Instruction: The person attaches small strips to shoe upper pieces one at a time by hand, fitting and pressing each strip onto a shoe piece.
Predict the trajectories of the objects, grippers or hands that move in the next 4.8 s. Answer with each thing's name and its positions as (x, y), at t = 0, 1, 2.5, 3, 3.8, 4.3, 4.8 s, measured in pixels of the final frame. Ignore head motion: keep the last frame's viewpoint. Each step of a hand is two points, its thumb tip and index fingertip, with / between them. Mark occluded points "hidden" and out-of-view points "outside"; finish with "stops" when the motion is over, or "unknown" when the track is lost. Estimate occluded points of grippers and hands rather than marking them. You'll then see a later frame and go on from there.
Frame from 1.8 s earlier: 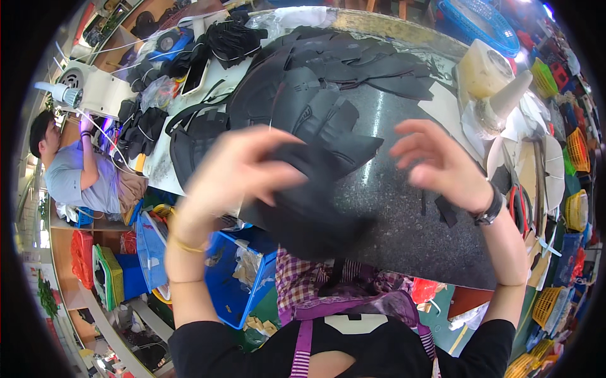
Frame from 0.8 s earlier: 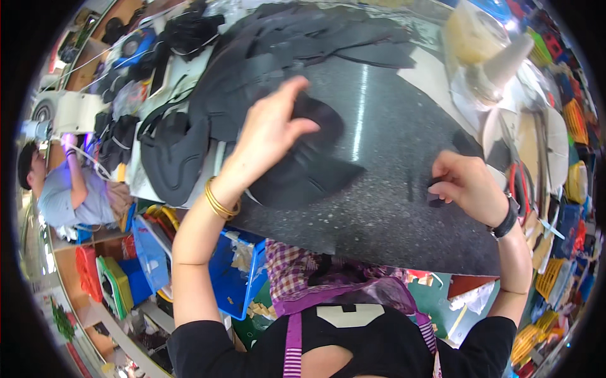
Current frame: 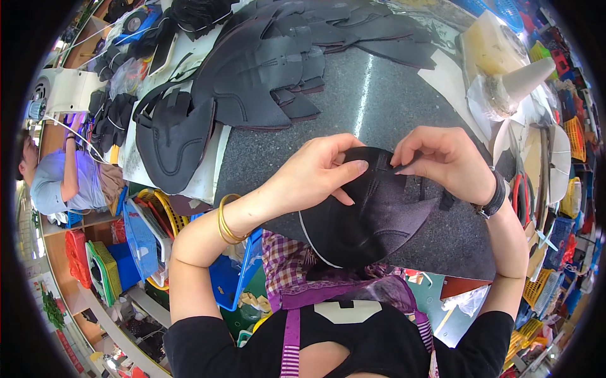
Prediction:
black shoe upper piece: (367, 210) (382, 231) (378, 252) (377, 244) (368, 237) (377, 244) (379, 245)
small black strip: (402, 165) (382, 177) (384, 182) (384, 181) (379, 179) (382, 183) (384, 185)
left hand: (364, 165)/(369, 161) (347, 139)/(369, 165) (376, 209)/(383, 191) (371, 212)/(371, 199) (367, 200)/(365, 192) (375, 208)/(374, 206) (376, 213)/(378, 205)
right hand: (408, 167)/(405, 162) (392, 186)/(401, 181) (404, 174)/(404, 157) (397, 173)/(403, 162) (393, 173)/(403, 167) (384, 170)/(394, 165) (385, 170)/(394, 166)

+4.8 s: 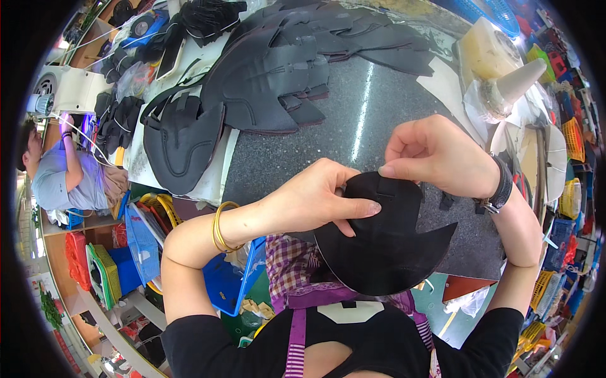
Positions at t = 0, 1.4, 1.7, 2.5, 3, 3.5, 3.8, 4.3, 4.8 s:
black shoe upper piece: (383, 236) (181, 144) stops
black shoe upper piece: hidden (272, 107) (303, 88) (361, 211) (368, 227) (365, 236) (365, 233) (374, 248) (388, 239)
small black strip: hidden (457, 165) (460, 155) (415, 163) (382, 173) (372, 184) (379, 197) (381, 214) (399, 181)
left hand: (379, 210)/(381, 204) (278, 76)/(280, 53) (310, 49)/(303, 41) (365, 158)/(361, 159) (367, 172)/(371, 169) (372, 177)/(381, 195) (378, 182)/(376, 200) (382, 203)/(381, 222) (390, 212)/(389, 204)
right hand: (387, 170)/(396, 166) (462, 166)/(462, 159) (460, 148)/(464, 146) (412, 168)/(404, 165) (390, 189)/(389, 176) (393, 196)/(392, 187) (406, 219)/(398, 209) (387, 230)/(390, 210) (404, 157)/(394, 162)

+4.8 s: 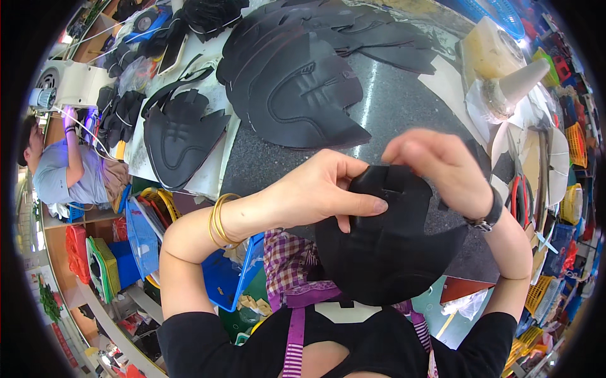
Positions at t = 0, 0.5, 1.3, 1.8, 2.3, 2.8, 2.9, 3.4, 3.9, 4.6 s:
black shoe upper piece: (383, 238) (379, 236) (380, 241) (367, 219) (350, 225) (187, 144) (173, 132) stops
black shoe upper piece: (305, 96) (305, 96) (305, 96) (305, 96) (305, 96) (305, 96) (305, 96) (314, 144) (378, 193) (383, 206)
small black strip: hidden hidden hidden hidden hidden hidden hidden (472, 173) (472, 171) (402, 161)
left hand: (386, 210)/(386, 203) (376, 213)/(375, 203) (376, 218)/(377, 209) (353, 198)/(360, 183) (315, 216)/(325, 203) (178, 89)/(172, 63) (288, 82)/(289, 59) (335, 112)/(333, 91) (380, 164)/(365, 148) (380, 160)/(381, 157)
right hand: (401, 155)/(391, 160) (403, 171)/(407, 167) (395, 174)/(400, 171) (407, 182)/(403, 127) (408, 164)/(399, 149) (461, 159)/(459, 153) (461, 156)/(462, 154) (473, 178)/(480, 169) (474, 173)/(480, 173) (416, 168)/(407, 156)

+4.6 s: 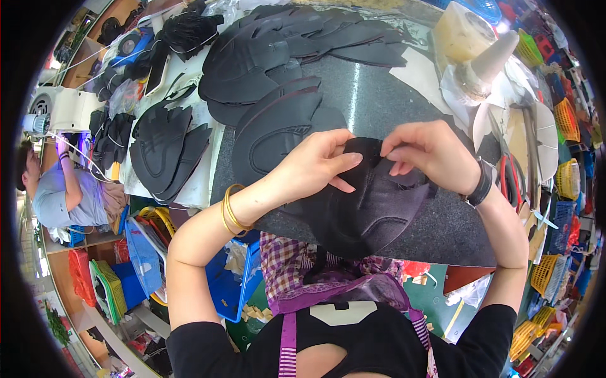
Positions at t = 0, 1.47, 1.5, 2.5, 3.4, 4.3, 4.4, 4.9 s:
black shoe upper piece: (367, 200) (363, 218) (358, 221) (368, 251) (362, 223) (359, 227) stops
small black strip: (381, 154) (364, 163) (360, 166) (356, 194) (366, 164) (358, 170) stops
left hand: (359, 156)/(361, 153) (361, 171)/(365, 163) (359, 174)/(362, 165) (355, 178)/(366, 199) (355, 201)/(361, 186) (355, 199)/(356, 191) (353, 201)/(351, 196) (351, 204)/(355, 191)
right hand: (396, 159)/(386, 148) (382, 176)/(383, 163) (381, 179)/(382, 166) (363, 200)/(365, 181) (376, 134)/(373, 134) (380, 135)/(380, 131) (368, 160)/(370, 149) (368, 155)/(370, 150)

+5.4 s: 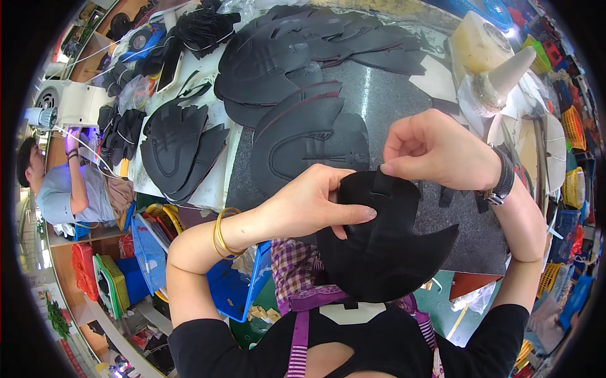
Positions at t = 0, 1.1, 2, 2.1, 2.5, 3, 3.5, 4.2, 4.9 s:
black shoe upper piece: (383, 238) (299, 171) (355, 182) (354, 181) (219, 138) (173, 137) stops
black shoe upper piece: (308, 144) (308, 144) (308, 144) (308, 144) (308, 144) (314, 179) (328, 180) (345, 217) (343, 213)
small black strip: (383, 182) (263, 110) (354, 123) (355, 119) hidden hidden hidden hidden hidden
small black strip: hidden hidden hidden hidden (407, 126) (439, 105) (430, 109) (389, 146) (408, 155)
left hand: (375, 214)/(376, 205) (257, 141)/(266, 125) (338, 116)/(350, 123) (336, 115)/(350, 118) (186, 111)/(182, 81) (340, 154)/(350, 119) (347, 142)/(339, 126) (385, 151)/(373, 159) (368, 159)/(363, 160)
right hand: (390, 169)/(397, 170) (428, 115)/(426, 108) (377, 139)/(365, 128) (380, 138)/(365, 128) (414, 122)/(403, 127) (448, 107)/(447, 104) (432, 111)/(436, 105) (404, 143)/(402, 130) (402, 165)/(399, 154)

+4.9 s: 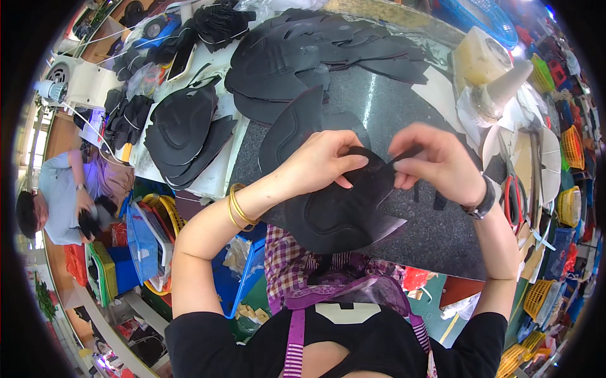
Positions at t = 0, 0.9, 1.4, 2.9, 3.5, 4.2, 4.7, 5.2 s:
black shoe upper piece: (341, 206) (353, 224) (359, 216) (357, 207) (364, 215) (369, 216) (370, 213) (355, 202)
small black strip: (405, 155) (363, 174) (367, 186) (371, 170) (367, 174) (372, 176) (373, 175) hidden
left hand: (367, 159)/(362, 160) (348, 145)/(363, 163) (369, 183)/(377, 194) (370, 195)/(366, 188) (366, 201)/(358, 200) (369, 203)/(363, 193) (370, 199)/(364, 191) (345, 194)/(340, 160)
right hand: (399, 164)/(397, 153) (383, 191)/(378, 179) (378, 194)/(378, 168) (382, 163)/(386, 158) (378, 169)/(384, 164) (377, 169)/(385, 167) (379, 164)/(390, 166) (367, 180)/(363, 133)

